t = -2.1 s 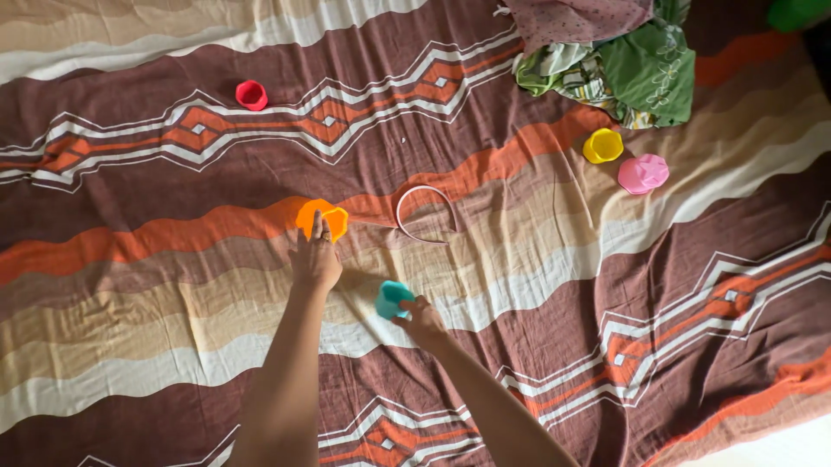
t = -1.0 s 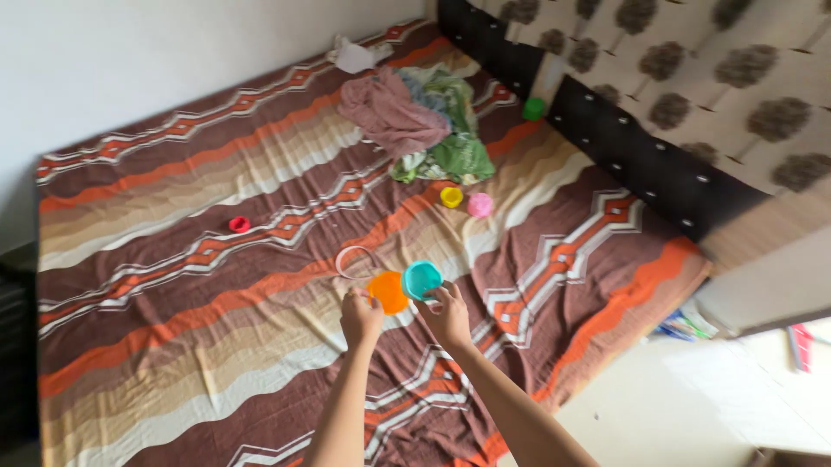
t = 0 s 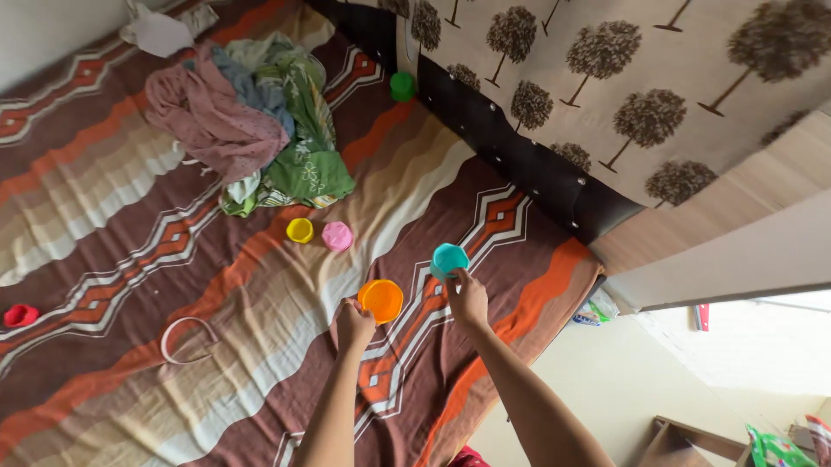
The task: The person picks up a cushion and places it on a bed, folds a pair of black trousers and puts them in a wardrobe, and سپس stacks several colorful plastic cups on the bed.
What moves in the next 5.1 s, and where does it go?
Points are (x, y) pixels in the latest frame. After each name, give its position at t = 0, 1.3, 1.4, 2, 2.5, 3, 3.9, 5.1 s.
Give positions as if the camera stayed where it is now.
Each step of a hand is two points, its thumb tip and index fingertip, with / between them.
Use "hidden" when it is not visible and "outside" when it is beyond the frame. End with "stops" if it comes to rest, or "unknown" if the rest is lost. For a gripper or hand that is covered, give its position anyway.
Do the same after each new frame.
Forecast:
orange plastic cup: (380, 301) (392, 231) (392, 231) (392, 231) (392, 231) (392, 231) (392, 231) (409, 259)
teal plastic cup: (449, 261) (447, 286) stops
green plastic cup: (403, 86) (403, 86) (403, 86) (403, 86) (406, 93) (403, 105) (403, 138) (416, 215)
left hand: (366, 309)/(360, 308) (391, 206)/(375, 190) (391, 196)/(374, 181) (399, 177)/(367, 150) (397, 171)/(362, 151) (397, 174)/(363, 152) (394, 168)/(371, 140) (414, 263)/(415, 256)
right hand: (447, 279)/(450, 274) (396, 205)/(400, 187) (391, 201)/(394, 183) (393, 178)/(388, 139) (398, 134)/(401, 106) (394, 135)/(398, 119) (395, 172)/(397, 161) (420, 233)/(430, 214)

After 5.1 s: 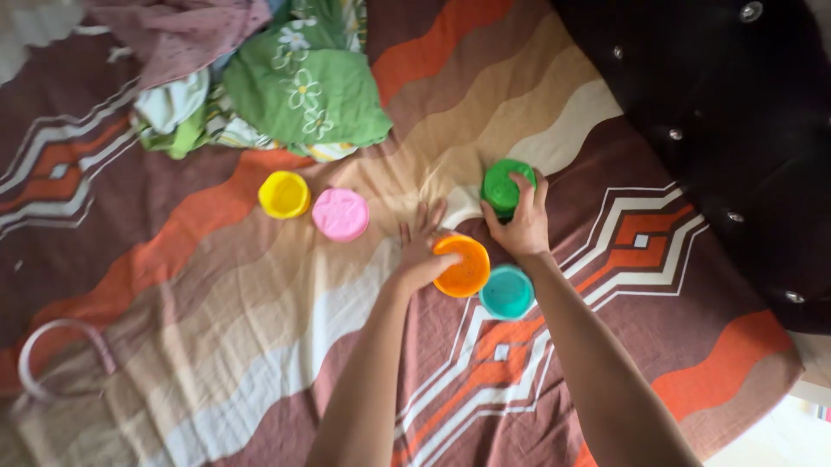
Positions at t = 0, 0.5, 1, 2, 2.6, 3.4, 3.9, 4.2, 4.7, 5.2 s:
orange plastic cup: (460, 265) (460, 361) (460, 384) (346, 341) (360, 343) (377, 345) (392, 355) (403, 362) (423, 375) (473, 361)
green plastic cup: (508, 187) (540, 401) outside (317, 418) (345, 372) (381, 371) hidden hidden hidden hidden
pink plastic cup: (340, 214) (340, 214) (340, 214) (340, 214) (335, 230) (394, 308) (392, 318) (401, 317) (419, 316) (456, 303)
left hand: (460, 257)/(461, 240) (456, 346)/(424, 309) (492, 399)/(440, 337) (396, 343)/(360, 289) (409, 359)/(379, 301) (401, 345)/(375, 296) (411, 349)/(368, 299) (425, 353)/(382, 303) (436, 349)/(403, 306) (477, 338)/(433, 292)
right hand: (484, 205)/(515, 172) (492, 315)/(528, 262) (478, 399)/(482, 344) (368, 362)/(382, 291) (327, 276)/(310, 218) (377, 345)/(391, 316) (374, 356)/(399, 284) (388, 359)/(400, 287) (425, 353)/(462, 277) (489, 328)/(529, 279)

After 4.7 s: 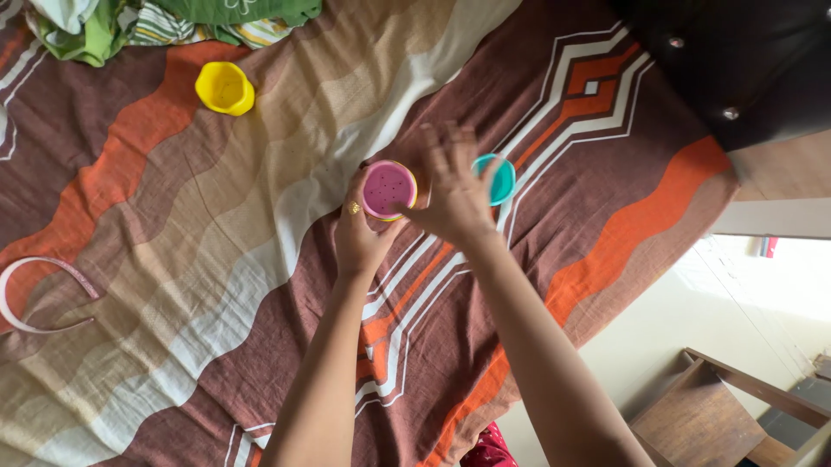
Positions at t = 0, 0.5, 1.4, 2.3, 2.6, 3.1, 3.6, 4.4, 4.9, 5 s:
orange plastic cup: (392, 217) (436, 202) (366, 178) (263, 189) (269, 186) (281, 226) hidden hidden (23, 415) outside
teal plastic cup: (495, 179) (474, 147) (380, 173) (254, 173) (254, 166) (255, 222) (197, 318) outside outside outside
pink plastic cup: (387, 189) (420, 176) hidden hidden hidden hidden hidden hidden hidden hidden
yellow plastic cup: (225, 88) (225, 88) (225, 88) (225, 88) (203, 117) (189, 206) (217, 306) outside outside outside
left hand: (406, 216)/(367, 169) (447, 201)/(399, 157) (384, 199)/(352, 155) (231, 179)/(233, 164) (241, 175)/(236, 151) (234, 233)/(226, 206) (268, 313)/(268, 289) (116, 462)/(77, 450) (19, 437)/outside outside
right hand: (395, 215)/(427, 132) (458, 176)/(497, 116) (375, 209)/(383, 129) (274, 205)/(244, 126) (269, 192)/(239, 124) (248, 236)/(239, 175) (271, 315)/(241, 255) (122, 464)/(98, 396) outside outside

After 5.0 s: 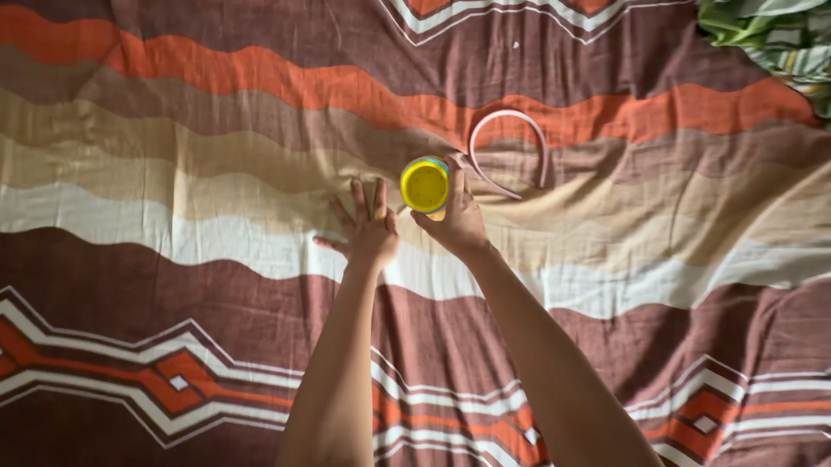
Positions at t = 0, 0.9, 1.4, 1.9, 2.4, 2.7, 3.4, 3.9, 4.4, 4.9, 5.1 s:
orange plastic cup: (436, 214) (385, 93) (380, 99) hidden hidden hidden hidden hidden (435, 228) (445, 318) (450, 378)
teal plastic cup: (434, 161) (369, 18) (352, 55) (352, 55) (352, 55) (352, 55) (337, 54) (400, 140) (455, 214) (464, 310) (468, 372)
yellow plastic cup: (425, 185) (355, 34) (345, 25) (345, 25) (345, 25) (345, 25) (339, 51) (372, 130) (437, 220) (462, 310) (467, 376)
red plastic cup: outside outside outside outside outside (358, 39) (352, 59) (379, 136) (433, 201) (440, 293) (437, 351)
pink headband: (508, 152) (508, 152) (508, 152) (508, 152) (508, 152) (508, 152) (508, 152) (508, 152) (507, 199) (500, 306) (516, 351)
left hand: (394, 215)/(381, 183) (414, 145)/(341, 95) (409, 146)/(342, 89) (405, 151)/(340, 94) (407, 150)/(342, 95) (411, 142)/(342, 90) (410, 136)/(343, 87) (356, 135)/(349, 107) (433, 198)/(427, 185) (441, 280)/(437, 255) (440, 342)/(433, 318)
right hand: (415, 211)/(449, 155) (358, 91)/(384, 34) (395, 38)/(390, 13) (384, 21)/outside (374, 7)/outside (366, 68)/(366, 44) (350, 87)/(340, 32) (374, 156)/(372, 105) (503, 181)/(494, 156) (516, 254)/(509, 248) (545, 322)/(542, 311)

